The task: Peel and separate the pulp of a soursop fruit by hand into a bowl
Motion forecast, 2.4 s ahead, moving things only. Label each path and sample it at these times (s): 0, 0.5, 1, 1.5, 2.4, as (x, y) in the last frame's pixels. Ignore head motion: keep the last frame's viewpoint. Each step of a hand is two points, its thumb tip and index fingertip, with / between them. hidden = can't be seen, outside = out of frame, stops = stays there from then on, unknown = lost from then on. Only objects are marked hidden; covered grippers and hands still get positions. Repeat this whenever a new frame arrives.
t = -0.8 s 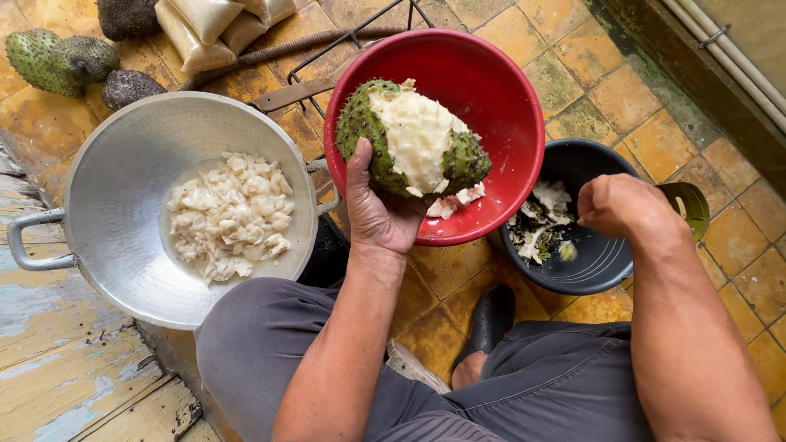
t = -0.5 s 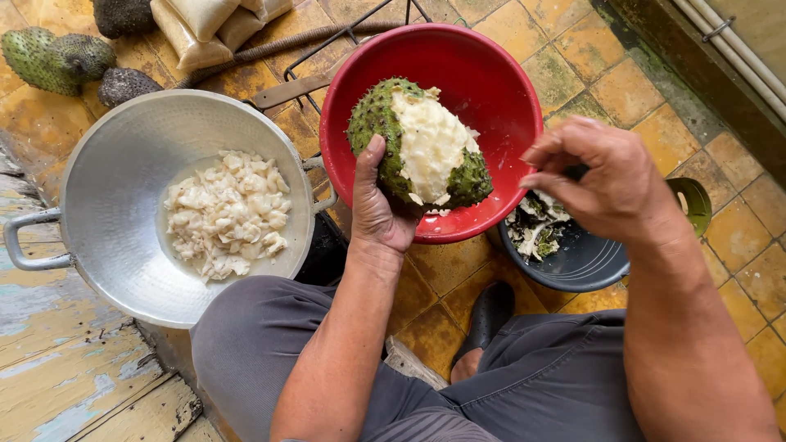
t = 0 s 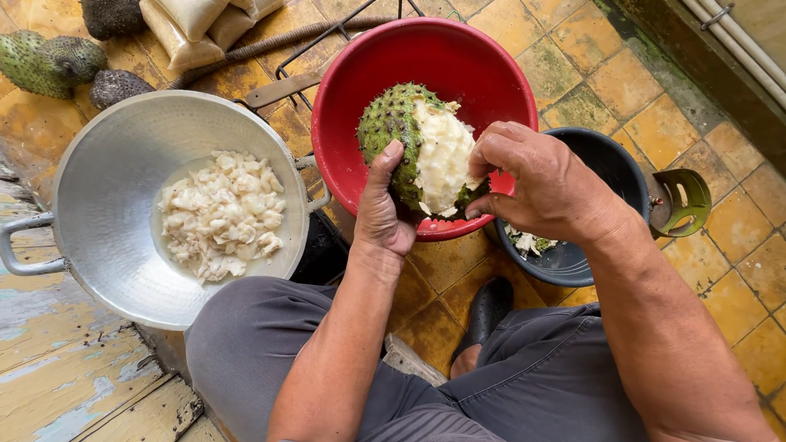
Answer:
partly peeled green soursop: (420, 150) (417, 147) (402, 142) (394, 133) (381, 141)
small piece of green soursop peel: hidden (483, 189) (475, 189) (456, 185) hidden
left hand: (395, 149)/(415, 133) (389, 146)/(409, 129) (376, 133)/(402, 128) (363, 132)/(389, 129) (319, 144)/(356, 119)
right hand: (479, 216)/(485, 179) (497, 191)/(479, 182) (451, 182)/(473, 185) (438, 168)/(450, 170) (556, 209)/(575, 211)

